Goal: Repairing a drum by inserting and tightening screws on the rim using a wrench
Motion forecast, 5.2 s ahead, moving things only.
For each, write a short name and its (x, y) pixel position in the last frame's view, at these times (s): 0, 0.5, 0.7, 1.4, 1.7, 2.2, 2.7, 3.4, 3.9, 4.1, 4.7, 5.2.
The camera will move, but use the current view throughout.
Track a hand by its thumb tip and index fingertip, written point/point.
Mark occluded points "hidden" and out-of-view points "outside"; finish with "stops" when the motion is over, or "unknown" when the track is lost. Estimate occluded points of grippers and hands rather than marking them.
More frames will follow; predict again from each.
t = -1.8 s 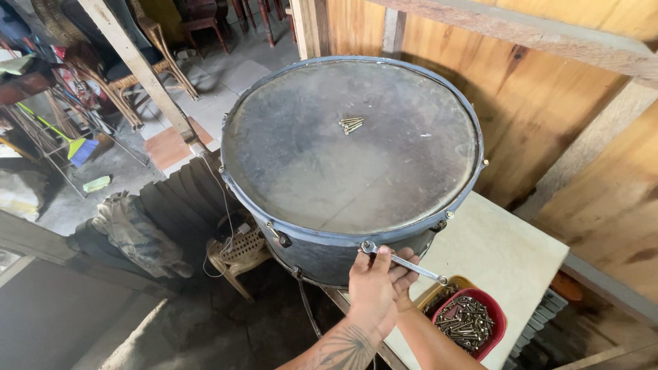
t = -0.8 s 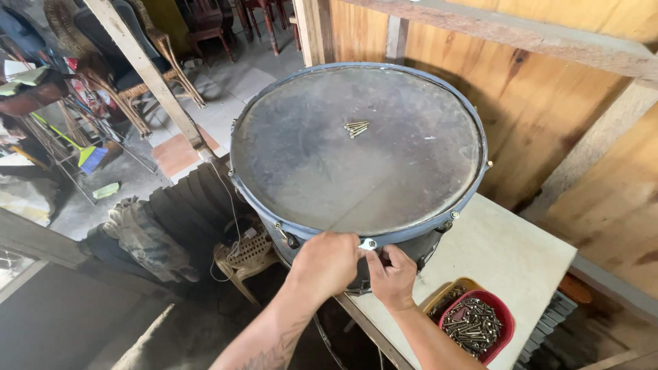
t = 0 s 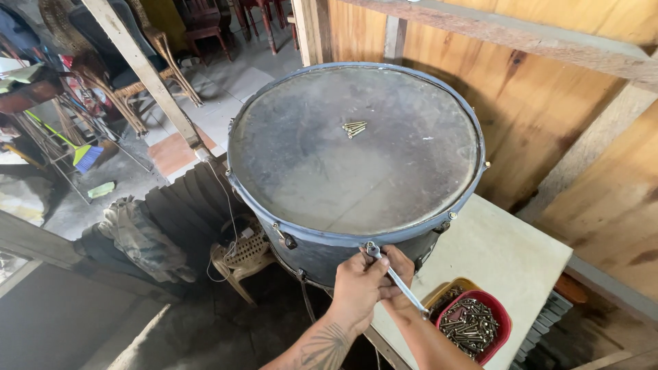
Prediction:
silver combination wrench: (399, 283) (402, 276) (405, 273) (357, 242) (338, 240) (391, 284) (358, 242) (406, 269) (395, 283) (359, 255) (349, 247) (342, 270)
left hand: (386, 259)/(390, 259) (385, 256)/(389, 255) (387, 253)/(390, 255) (325, 252)/(337, 254) (344, 244)/(344, 256) (380, 257)/(378, 260) (338, 260)/(345, 254) (388, 252)/(391, 255) (381, 255)/(380, 260) (360, 258)/(356, 262) (347, 251)/(340, 249) (345, 275)/(346, 272)
right hand: (380, 254)/(374, 260) (381, 254)/(379, 262) (380, 255)/(380, 264) (366, 251)/(371, 252) (364, 252)/(372, 259) (374, 256)/(376, 255) (363, 249)/(380, 269) (379, 260)/(380, 252) (373, 262)/(376, 252) (367, 255)/(368, 257) (398, 249)/(378, 255) (387, 223)/(377, 250)

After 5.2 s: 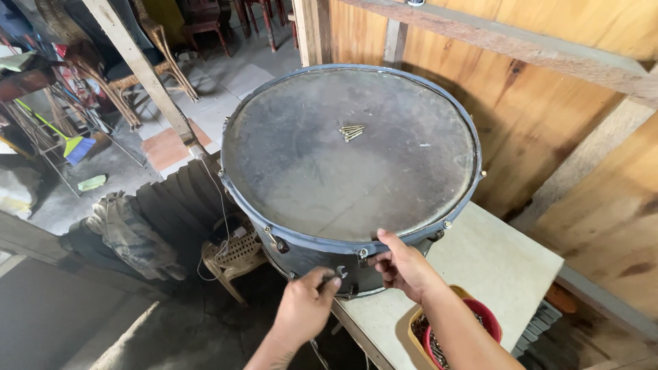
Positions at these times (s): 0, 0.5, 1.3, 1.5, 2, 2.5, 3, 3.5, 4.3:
silver combination wrench: (333, 276) (353, 271) (220, 197) (220, 196) (221, 198) (222, 197) (215, 208) (340, 276) (353, 261)
left hand: (337, 282)/(337, 278) (359, 275)/(359, 280) (248, 194)/(232, 217) (247, 193)/(232, 211) (247, 194)/(224, 214) (248, 194)/(228, 214) (237, 192)/(236, 214) (346, 282)/(355, 286) (352, 271)/(347, 274)
right hand: (380, 230)/(369, 257) (381, 230)/(370, 262) (388, 230)/(370, 265) (391, 231)/(369, 264) (360, 263)/(367, 255) (358, 260)/(366, 269) (356, 257)/(366, 265) (355, 260)/(363, 267) (364, 261)/(368, 268)

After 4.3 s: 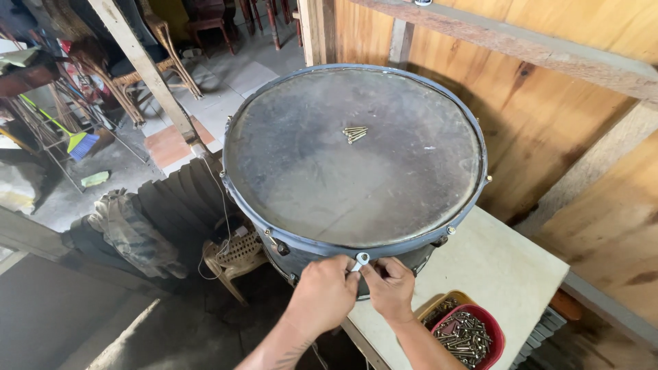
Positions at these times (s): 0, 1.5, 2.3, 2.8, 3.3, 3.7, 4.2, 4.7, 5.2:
silver combination wrench: (355, 266) (356, 300) (353, 265) (398, 218) (325, 193) (371, 303) (401, 281) (351, 265) (300, 216)
left hand: (353, 276)/(348, 279) (366, 285)/(360, 282) (346, 273)/(343, 275) (396, 272)/(381, 274) (329, 211)/(352, 205) (373, 284)/(365, 284) (384, 263)/(383, 271) (346, 271)/(342, 276) (307, 220)/(294, 226)
right hand: (365, 265)/(369, 271) (361, 264)/(368, 270) (363, 266)/(372, 276) (367, 265)/(371, 277) (361, 266)/(367, 272) (364, 267)/(366, 270) (381, 275)/(371, 266) (362, 265)/(365, 270) (363, 270)/(368, 268)

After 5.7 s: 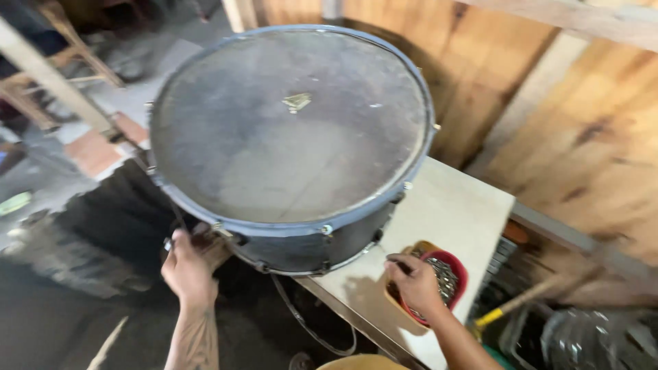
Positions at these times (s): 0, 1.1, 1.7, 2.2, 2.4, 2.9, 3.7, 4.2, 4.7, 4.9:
silver combination wrench: (169, 246) (276, 300) (280, 302) (286, 304) (296, 300) (315, 255) (318, 248) stops
left hand: (178, 232)/(196, 232) (283, 295)/(291, 312) (286, 300)/(290, 323) (292, 300)/(290, 328) (306, 293)/(298, 317) (330, 248)/(327, 242) (335, 237)/(330, 236) stops
right hand: (388, 263)/(386, 260) (450, 274)/(437, 266) (442, 283)/(433, 282) (443, 283)/(439, 284) (432, 271)/(433, 274) (368, 247)/(372, 246) (337, 238)/(347, 242) (338, 239)/(337, 242) (339, 236)/(341, 243) (343, 237)/(348, 245)

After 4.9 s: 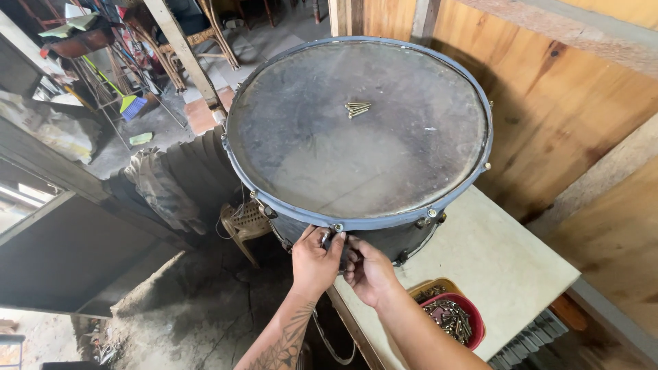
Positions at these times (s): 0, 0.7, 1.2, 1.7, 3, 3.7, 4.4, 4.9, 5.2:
silver combination wrench: (326, 238) (311, 239) (315, 240) (316, 239) (334, 242) (328, 243) stops
left hand: (341, 234)/(337, 235) (334, 235)/(319, 248) (335, 234)/(336, 245) (336, 235)/(337, 240) (342, 232)/(336, 237) (341, 231)/(335, 242) (342, 232)/(336, 237) (339, 231)/(334, 244) (346, 228)/(335, 243)
right hand: (350, 237)/(352, 247) (349, 246)/(344, 239) (353, 247)/(347, 236) (349, 249)/(344, 237) (351, 251)/(341, 238) stops

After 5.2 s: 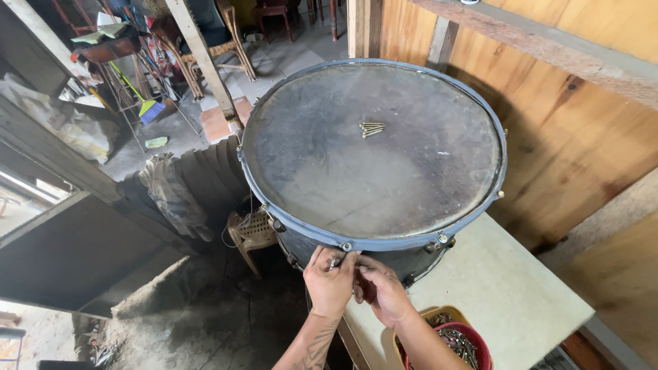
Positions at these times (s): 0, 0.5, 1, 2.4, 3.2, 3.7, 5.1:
silver combination wrench: (333, 264) (342, 263) (344, 263) (337, 264) (338, 264) (338, 261) (322, 256)
metal tension screw: (347, 247) (346, 248) (347, 247) (347, 247) (348, 248) (346, 247) (330, 240)
left hand: (355, 249)/(344, 264) (350, 254)/(343, 263) (349, 253)/(343, 267) (351, 250)/(345, 262) (349, 253)/(343, 267) (350, 250)/(345, 260) (335, 246)/(331, 258)
right hand: (360, 271)/(349, 261) (362, 271)/(349, 261) (362, 271)/(350, 259) (362, 273)/(350, 258) (365, 268)/(350, 260) (370, 268)/(352, 257) (347, 270)/(332, 251)

